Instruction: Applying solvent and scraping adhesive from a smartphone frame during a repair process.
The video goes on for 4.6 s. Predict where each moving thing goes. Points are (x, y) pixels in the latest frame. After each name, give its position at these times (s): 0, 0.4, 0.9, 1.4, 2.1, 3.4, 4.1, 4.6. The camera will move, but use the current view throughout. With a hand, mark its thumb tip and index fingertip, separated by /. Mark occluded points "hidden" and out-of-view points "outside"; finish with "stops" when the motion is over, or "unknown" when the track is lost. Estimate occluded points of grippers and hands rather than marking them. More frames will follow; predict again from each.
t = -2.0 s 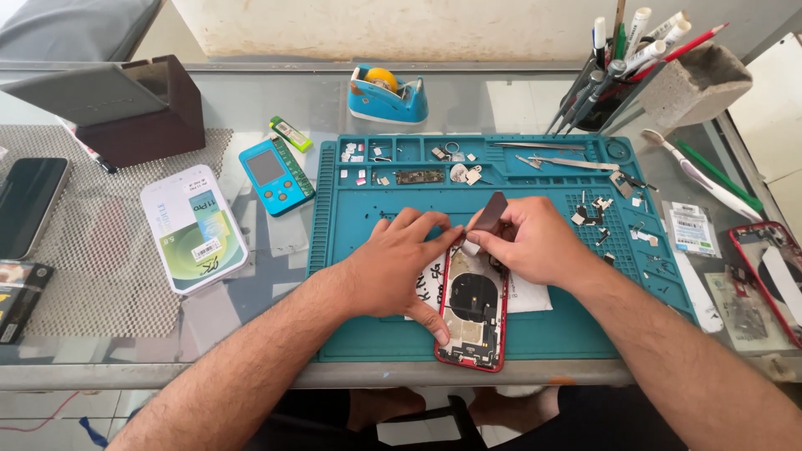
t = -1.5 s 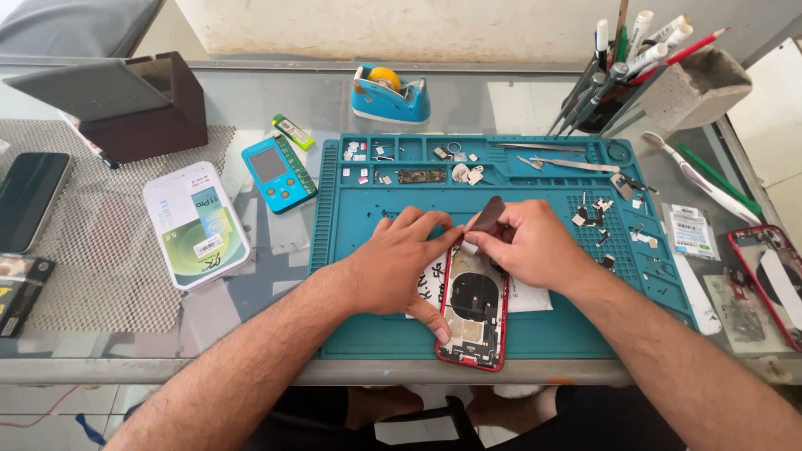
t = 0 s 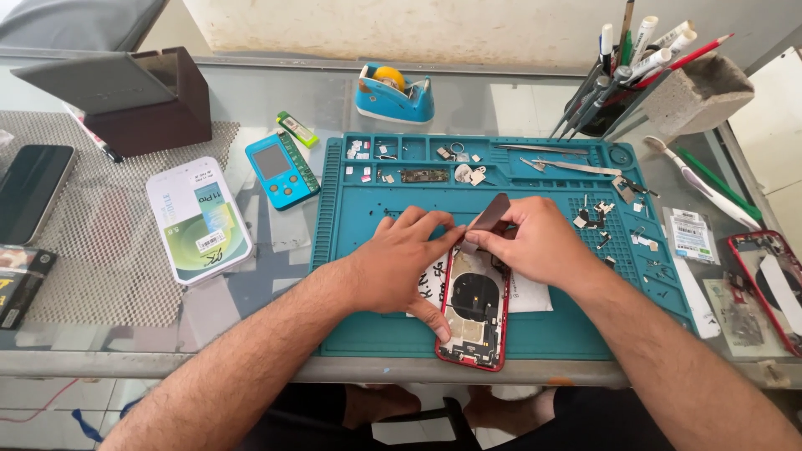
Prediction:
left hand: (452, 343)/(458, 234) (452, 322)/(457, 234) (449, 331)/(456, 237) stops

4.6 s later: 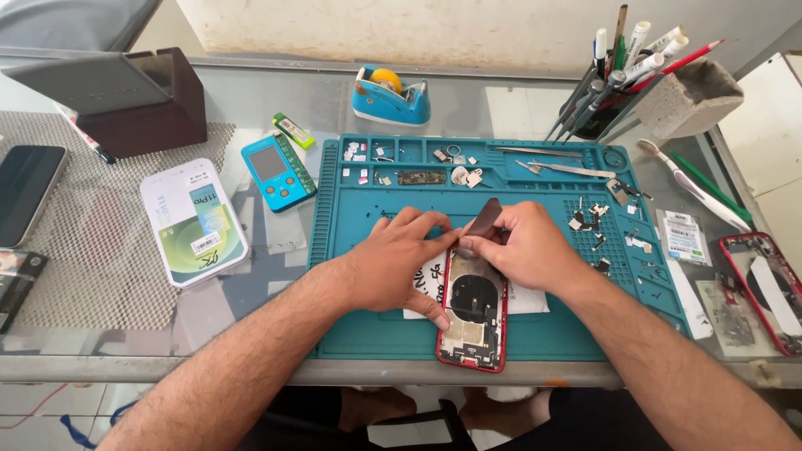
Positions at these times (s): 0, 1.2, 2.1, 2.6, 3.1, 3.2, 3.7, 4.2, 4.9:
red smartphone frame: (475, 303) (479, 298) (475, 289) (475, 293) (475, 286) (475, 285) (470, 295) (462, 292) (475, 278)
flat metal pry tool: (482, 224) (490, 209) (479, 218) (488, 212) (505, 208) (508, 205) (521, 210) (522, 215) (536, 229)
left hand: (450, 331)/(453, 239) (497, 406)/(519, 362) (498, 367)/(493, 363) (489, 369)/(490, 364) (501, 387)/(486, 351) (491, 374)/(482, 350) (484, 328)/(435, 251) (454, 351)/(432, 256) (454, 323)/(455, 250)
right hand: (468, 242)/(459, 238) (471, 225)/(466, 226) (460, 234)/(459, 241) (466, 230)/(465, 231) (481, 219)/(473, 218) (488, 214)/(477, 211) (504, 217)/(494, 217) (508, 221)/(492, 221) (520, 246)/(510, 227)

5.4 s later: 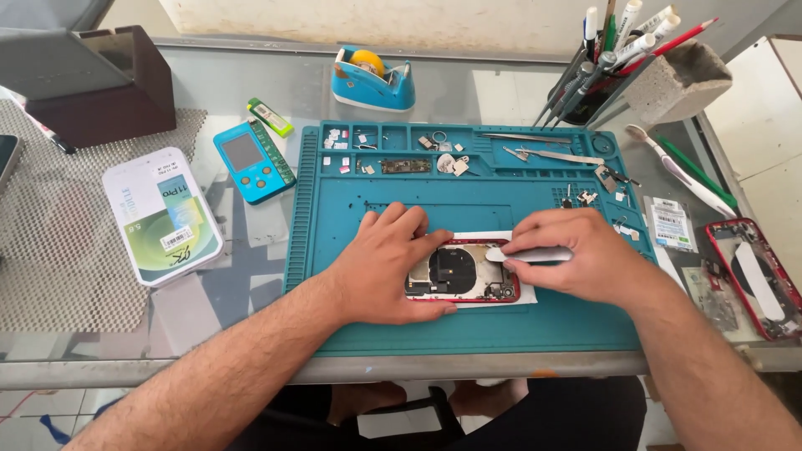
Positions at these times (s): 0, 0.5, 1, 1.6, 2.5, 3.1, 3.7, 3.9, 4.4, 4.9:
flat metal pry tool: (529, 254) (523, 266) (523, 266) (533, 266) (528, 269) (530, 261) (509, 286) (505, 284) (518, 281) (519, 275)
right hand: (513, 263)/(505, 254) (504, 268)/(498, 268) (500, 272)/(499, 268) (507, 266)/(496, 263) (511, 269)/(500, 263) (512, 256)/(496, 253) (497, 271)/(487, 273) (496, 269)/(486, 270) (501, 268)/(491, 274) (503, 260)/(489, 264)

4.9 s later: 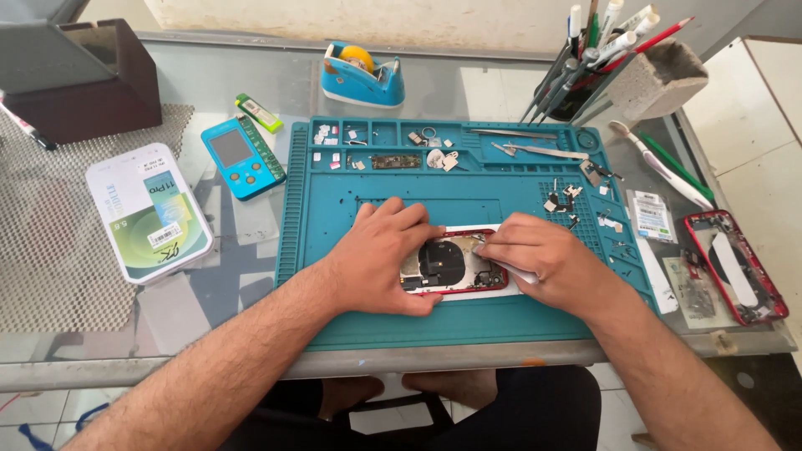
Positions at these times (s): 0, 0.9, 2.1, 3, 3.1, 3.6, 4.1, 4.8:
flat metal pry tool: (509, 267) (533, 239) (517, 227) (519, 229) (517, 229) (515, 231) stops
right hand: (493, 253)/(480, 257) (502, 242)/(497, 236) (493, 232)/(494, 225) (497, 231)/(494, 223) (495, 230)/(492, 222) (490, 234)/(489, 228) (486, 236)/(484, 230) (482, 236)/(481, 228)

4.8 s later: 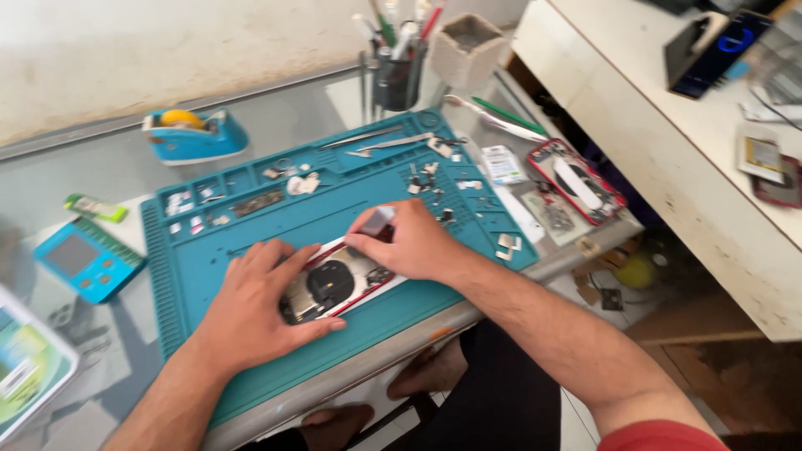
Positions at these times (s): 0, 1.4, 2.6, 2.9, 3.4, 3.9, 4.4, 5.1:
red smartphone frame: (337, 281) (352, 274) (321, 277) (320, 278) (318, 278) (319, 276) stops
flat metal pry tool: (372, 224) (409, 239) (373, 248) (369, 250) (366, 255) stops
left hand: (339, 329)/(319, 251) (351, 328)/(339, 245) (321, 326)/(309, 249) (319, 328)/(307, 250) (317, 330)/(305, 251) (321, 324)/(303, 253) (320, 321)/(301, 253) (321, 322)/(308, 247)
right hand: (350, 242)/(348, 235) (391, 242)/(376, 243) (351, 250)/(345, 250) (346, 253)/(340, 253) (344, 255)/(340, 258) (343, 249)/(333, 257) stops

